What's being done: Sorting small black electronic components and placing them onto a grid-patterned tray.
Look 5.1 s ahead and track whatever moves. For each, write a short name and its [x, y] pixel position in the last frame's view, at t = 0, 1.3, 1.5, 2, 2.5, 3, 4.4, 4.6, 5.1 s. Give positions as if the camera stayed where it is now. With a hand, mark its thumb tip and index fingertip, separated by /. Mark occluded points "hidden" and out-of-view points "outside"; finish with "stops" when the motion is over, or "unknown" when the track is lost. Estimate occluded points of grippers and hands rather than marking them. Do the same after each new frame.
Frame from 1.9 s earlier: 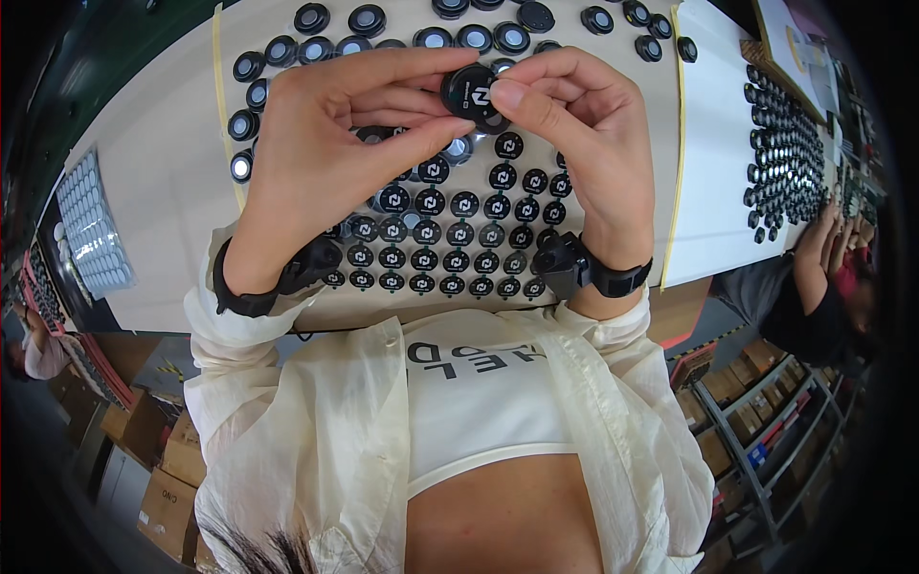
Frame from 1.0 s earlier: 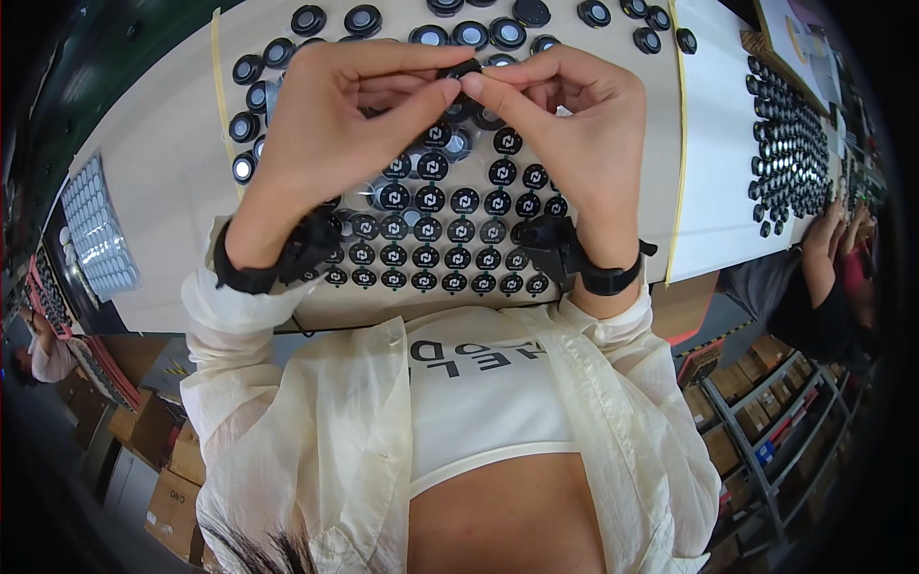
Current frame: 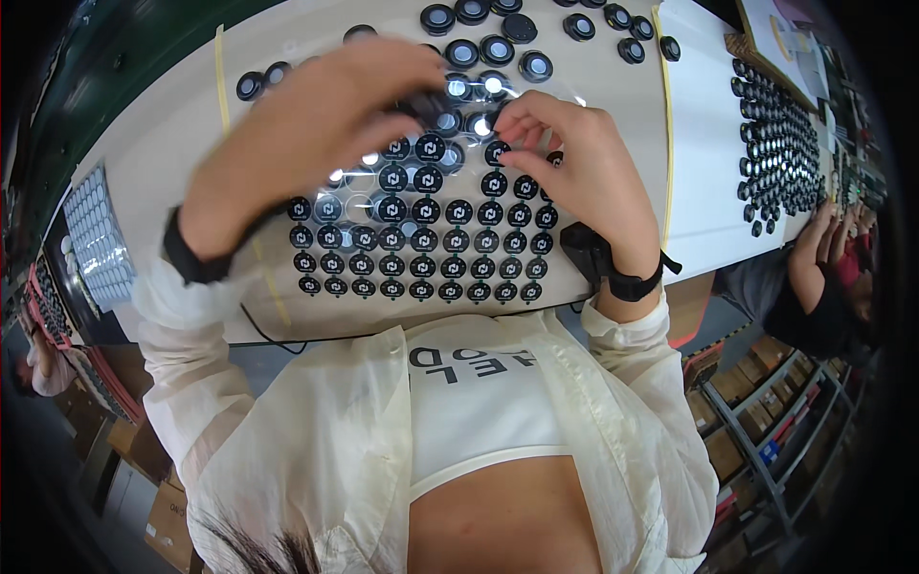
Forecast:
clear sheet of round logo stickers: [416, 184] [416, 202] [398, 203] [398, 203] [398, 203] [398, 203] [430, 224] [438, 237] [426, 226]
round black device: [425, 106] [473, 193] [426, 151] [427, 123] [431, 121] [418, 107] hidden hidden hidden
round black logo sticker: [497, 152] [540, 129] [468, 151] [423, 124] [429, 122] [420, 105] hidden hidden hidden
round black logo sticker: [494, 184] [494, 184] [494, 184] [494, 184] [494, 184] [494, 184] [494, 184] [486, 212] [552, 180]
left hand: [401, 126]/[428, 82] [447, 220]/[476, 175] [413, 202]/[428, 128] [416, 167]/[414, 91] [419, 165]/[417, 84] [410, 144]/[412, 74] [453, 200]/[474, 167] [454, 202]/[477, 170] [458, 209]/[490, 174]
right hand: [514, 158]/[514, 129] [567, 148]/[580, 119] [504, 161]/[511, 124] [456, 133]/[456, 106] [461, 132]/[461, 105] [444, 119]/[444, 96] [507, 189]/[506, 183] [513, 203]/[508, 200] [574, 190]/[591, 160]

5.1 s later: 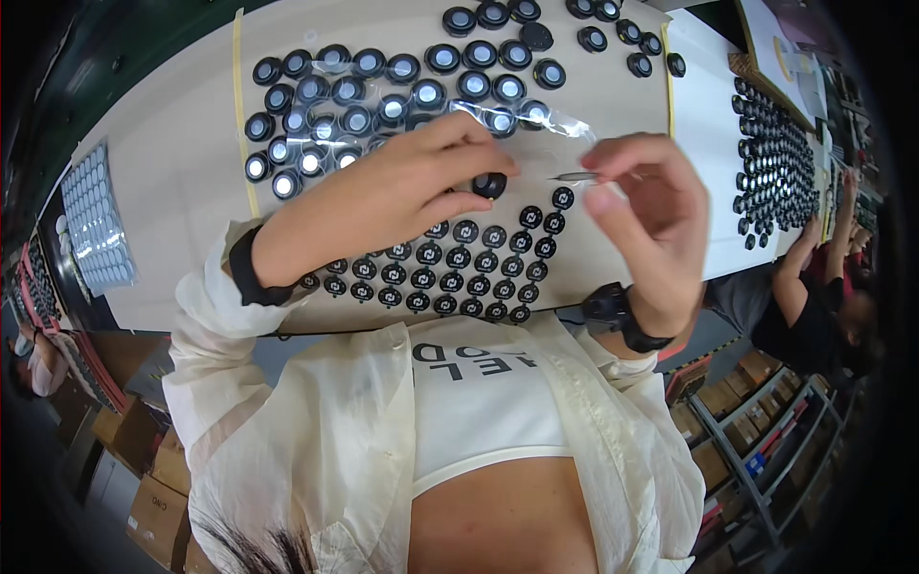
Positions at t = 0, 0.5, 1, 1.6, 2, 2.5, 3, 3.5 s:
clear sheet of round logo stickers: [434, 222] [425, 200] stops
round black device: [490, 184] [463, 130] [463, 125] [460, 123] [457, 105] hidden hidden hidden
round black logo sticker: [574, 177] [478, 138] [466, 132] [464, 126] [463, 103] hidden hidden hidden
left hand: [466, 207]/[500, 175] [447, 170]/[454, 92] [442, 164]/[448, 87] [436, 155]/[450, 86] [436, 139]/[448, 72] outside outside [500, 147]/[536, 111]
right hand: [584, 194]/[601, 166] [501, 151]/[503, 120] [494, 139]/[496, 111] [491, 136]/[490, 114] [484, 121]/[490, 98] [569, 135]/[578, 108] [558, 192]/[559, 170] [564, 223]/[569, 202]

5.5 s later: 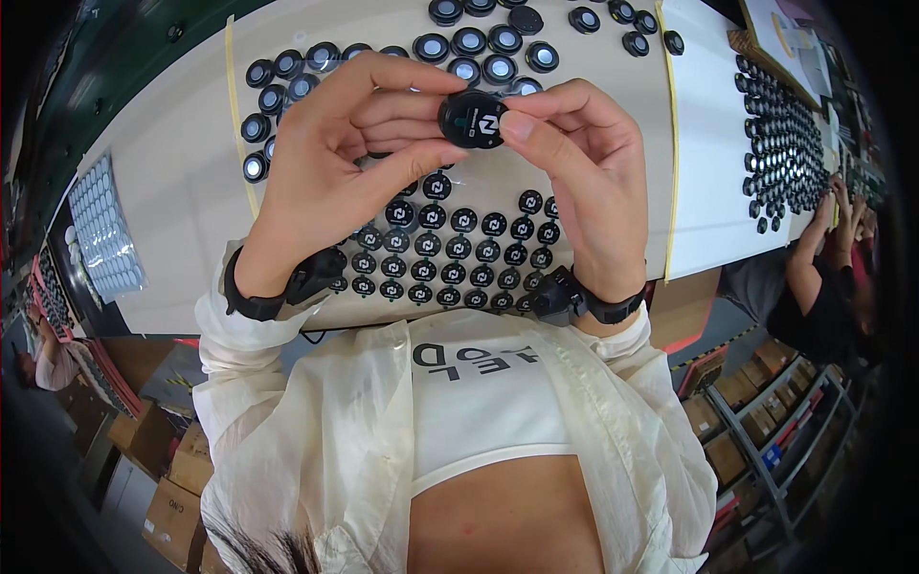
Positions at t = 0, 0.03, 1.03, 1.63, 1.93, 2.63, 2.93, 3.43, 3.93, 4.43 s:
clear sheet of round logo stickers: [422, 197] [422, 197] [422, 197] [422, 197] [422, 197] [411, 174] [408, 178] [409, 168] [446, 182] [454, 175]
round black device: [467, 119] [468, 120] [466, 113] [471, 55] hidden hidden hidden hidden hidden hidden
round black logo sticker: [485, 125] [485, 124] [473, 115] [467, 55] hidden hidden hidden hidden hidden hidden
bunch of round black devices: hidden hidden hidden hidden [758, 151] [693, 98] [650, 123] [650, 123] hidden hidden
bunch of round black devices: hidden hidden hidden hidden hidden [772, 213] [772, 213] [725, 186] [596, 211] [609, 238]
left hand: [449, 155]/[448, 78] [450, 156]/[448, 79] [444, 149]/[445, 90] [460, 83]/[456, 30] outside [503, 291]/[579, 231] [504, 284]/[573, 230] [513, 267]/[543, 217] [550, 227]/[597, 152] [542, 216]/[590, 149]
right hand: [513, 131]/[512, 105] [511, 132]/[510, 104] [491, 119]/[490, 94] [512, 109]/[523, 59] [753, 115]/[776, 99] [669, 109]/[694, 73] [676, 125]/[690, 75] [728, 167]/[746, 140] [596, 159]/[612, 106] [618, 297]/[703, 212]

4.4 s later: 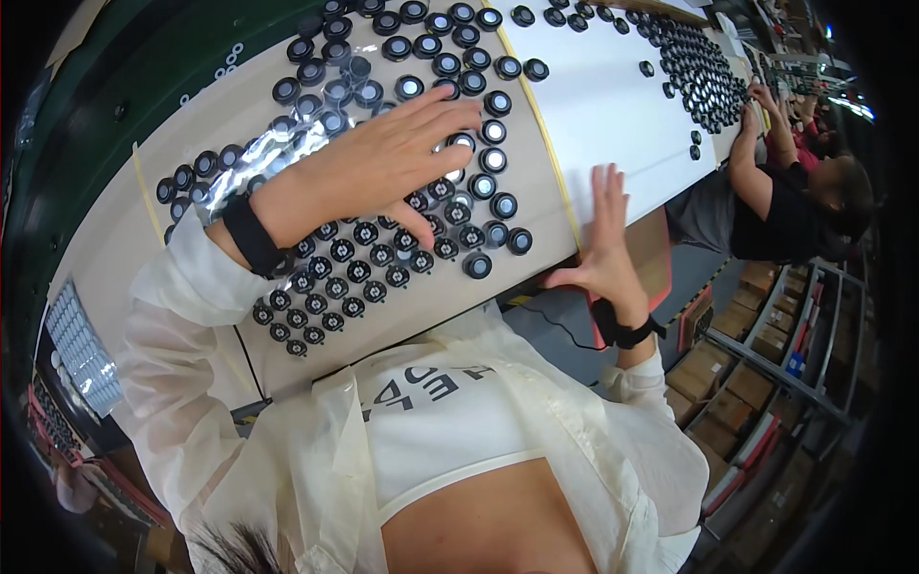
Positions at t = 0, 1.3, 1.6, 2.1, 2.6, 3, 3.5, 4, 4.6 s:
clear sheet of round logo stickers: [333, 230] [307, 186] [306, 179] [307, 172] [287, 168] [290, 182] [282, 179] [264, 164] [278, 178]
bunch of round black devices: hidden [628, 26] [542, 70] [524, 130] hidden hidden hidden hidden hidden
bunch of round black devices: hidden [550, 3] [550, 3] [524, 22] [468, 103] hidden hidden hidden hidden
round black device: hidden hidden hidden hidden hidden [444, 131] [423, 126] [415, 106] [321, 106]
left hand: [422, 237]/[440, 161] [430, 280]/[474, 189] [417, 259]/[449, 170] [425, 242]/[457, 157] [410, 232]/[423, 119] [352, 219]/[361, 168] [345, 224]/[381, 173] [342, 194]/[346, 133] [360, 148]/[349, 89]
right hand: [540, 284]/[597, 170] [608, 25]/[627, 11] [529, 103]/[541, 51] [513, 22]/outside [468, 120]/[455, 59] [446, 171]/[434, 128] [432, 144]/[425, 111] [426, 127]/[419, 65] [382, 100]/[360, 73]

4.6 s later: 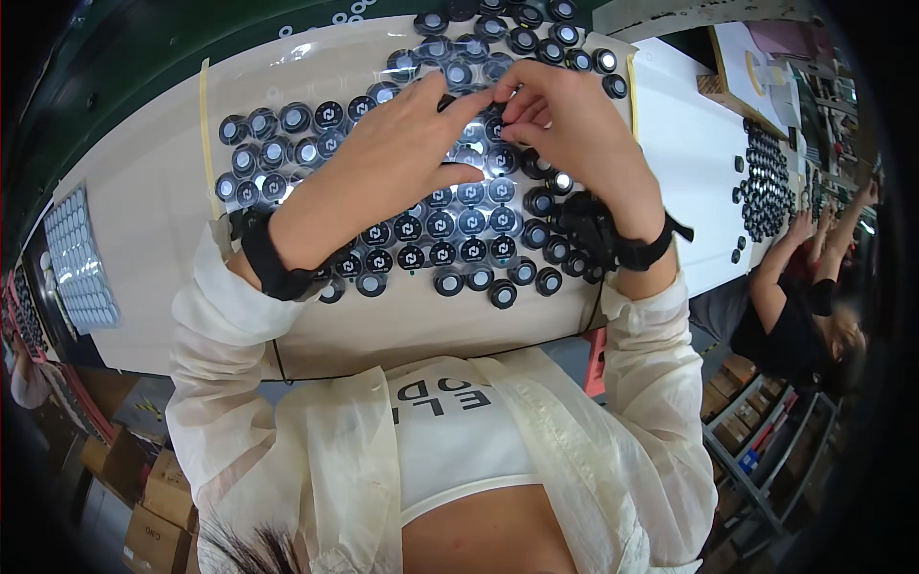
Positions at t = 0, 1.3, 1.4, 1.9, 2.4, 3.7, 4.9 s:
round black device: [448, 105] [409, 134] [396, 134] [399, 141] [423, 158] [403, 95] hidden
round black logo sticker: [497, 129] [479, 147] [462, 140] [450, 150] [431, 160] [410, 93] hidden
left hand: [475, 166]/[484, 100] [413, 168]/[423, 105] [396, 164]/[408, 117] [401, 166]/[391, 99] [405, 197]/[417, 118] [394, 116]/[411, 56] [530, 167]/[530, 125]
right hand: [510, 124]/[501, 89] [492, 155]/[497, 121] [476, 152]/[477, 118] [461, 151]/[474, 125] [450, 164]/[460, 139] [426, 152]/[421, 94] [556, 116]/[547, 94]

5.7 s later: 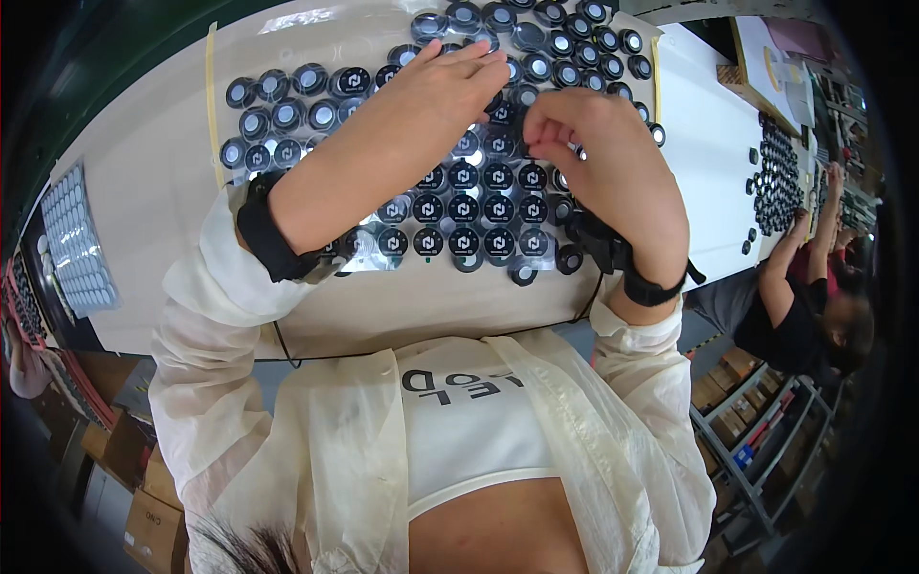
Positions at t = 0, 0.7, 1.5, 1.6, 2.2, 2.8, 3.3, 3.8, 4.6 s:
round black device: [512, 104] [457, 86] [439, 110] [452, 113] [464, 118] [462, 118] [442, 96] hidden hidden
round black logo sticker: [526, 132] [546, 121] [474, 115] [469, 118] [474, 118] [470, 119] [451, 94] hidden hidden
left hand: [475, 111]/[505, 63] [450, 55]/[498, 53] [443, 156]/[465, 71] [448, 156]/[459, 70] [452, 160]/[456, 86] [454, 155]/[464, 82] [432, 126]/[452, 62] outside [451, 155]/[478, 116]
right hand: [545, 144]/[541, 134] [558, 128]/[569, 100] [493, 122]/[497, 93] [488, 123]/[492, 94] [493, 124]/[495, 98] [487, 121]/[489, 96] [478, 120]/[478, 87] [607, 115]/[605, 86] [508, 116]/[505, 95]

